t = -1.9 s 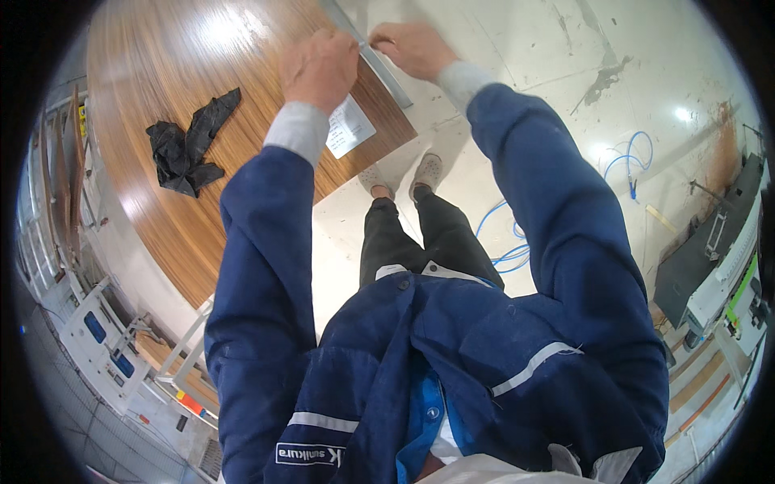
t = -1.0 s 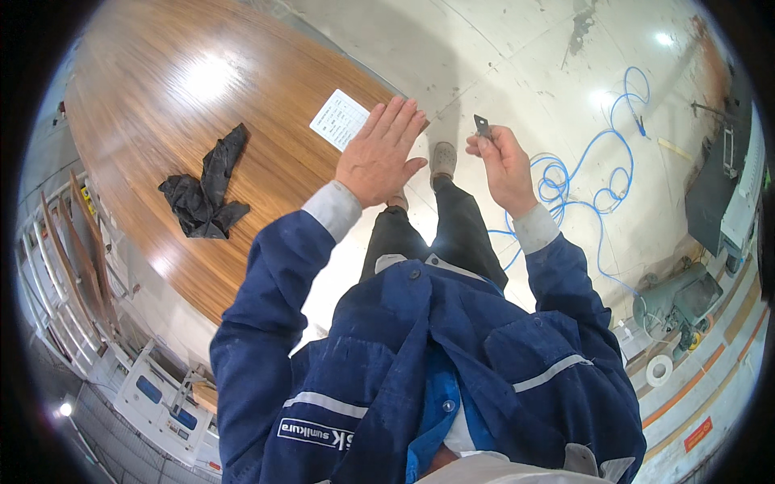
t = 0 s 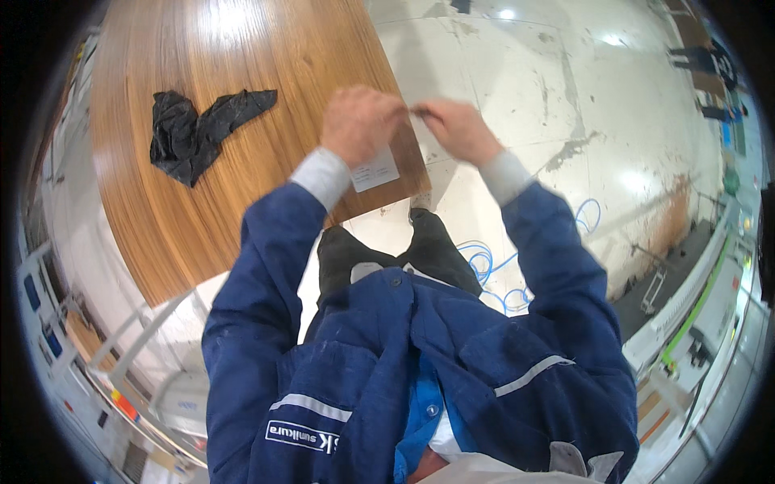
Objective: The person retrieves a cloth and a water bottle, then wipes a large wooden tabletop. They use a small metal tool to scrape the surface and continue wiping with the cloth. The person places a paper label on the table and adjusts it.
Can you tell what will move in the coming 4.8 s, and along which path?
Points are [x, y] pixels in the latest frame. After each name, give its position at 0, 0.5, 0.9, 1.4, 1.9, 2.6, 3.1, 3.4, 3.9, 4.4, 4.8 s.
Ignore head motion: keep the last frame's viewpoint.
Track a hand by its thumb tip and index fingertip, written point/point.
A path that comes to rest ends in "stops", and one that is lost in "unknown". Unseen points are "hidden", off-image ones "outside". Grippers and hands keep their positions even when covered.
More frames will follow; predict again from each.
small metal scraper blade: [418, 111] hidden hidden hidden hidden hidden hidden hidden hidden hidden [522, 189]
left hand: [401, 115]/[397, 108] [419, 196]/[419, 191] [391, 135]/[390, 130] [350, 223]/[322, 216] [332, 225]/[319, 215] [433, 148]/[395, 116] [284, 162]/[236, 167] [286, 160]/[236, 167] unknown
right hand: [425, 114]/[414, 106] [449, 179]/[435, 176] [426, 124]/[411, 122] [406, 77]/[377, 73] [428, 155]/[407, 158] [395, 39]/[378, 32] [435, 153]/[410, 152] [391, 31]/[360, 30] [394, 46]/[368, 47] [415, 107]/[393, 105] [524, 195]/[523, 197]

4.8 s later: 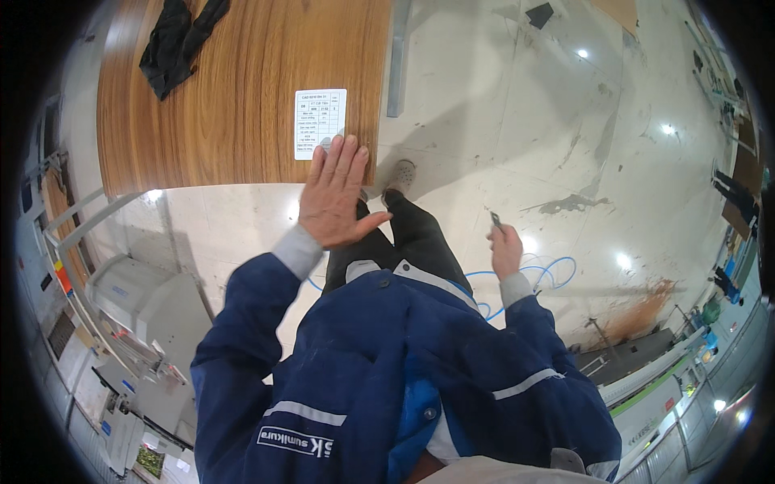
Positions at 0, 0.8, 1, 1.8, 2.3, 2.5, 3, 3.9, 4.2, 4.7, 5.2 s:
black cloth: [174, 46] [174, 46] [174, 46] outside [385, 161] [382, 166] [199, 93] [168, 67] [139, 55] [133, 63] [130, 70]
small metal scraper blade: [495, 220] [479, 258] [467, 284] [382, 302] [419, 253] [411, 251] hidden hidden hidden hidden [231, 176]
left hand: [387, 214]/[361, 148] [393, 16]/outside [413, 57]/[421, 24] outside [372, 184]/[398, 170] [365, 177]/[394, 173] [184, 122]/[184, 97] [160, 99]/[157, 70] [137, 78]/[132, 56] stops
right hand: [494, 227]/[492, 228] [473, 260]/[472, 269] [460, 284]/[459, 293] [377, 297]/[372, 303] [414, 255]/[407, 253] [405, 256]/[404, 248] [378, 202]/[391, 182] [229, 188]/[228, 174] [283, 175]/[292, 164] [203, 191]/[205, 177] [228, 183]/[232, 174]

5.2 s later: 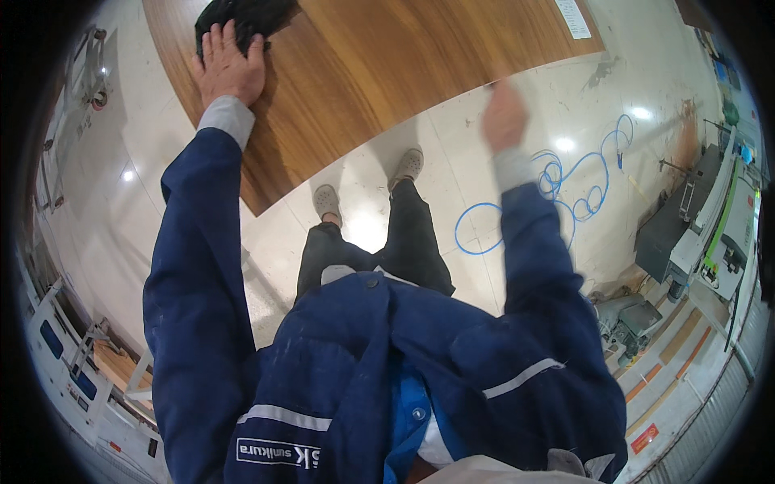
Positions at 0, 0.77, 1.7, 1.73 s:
black cloth: [242, 19] [238, 38] [585, 44] [581, 45]
small metal scraper blade: [492, 85] hidden [452, 285] [455, 282]
left hand: [257, 36]/[227, 18] [239, 75]/[219, 45] [560, 50]/[579, 39] [551, 53]/[572, 41]
right hand: [494, 91]/[490, 84] [283, 256]/[257, 241] [446, 290]/[455, 281] [449, 287]/[457, 278]

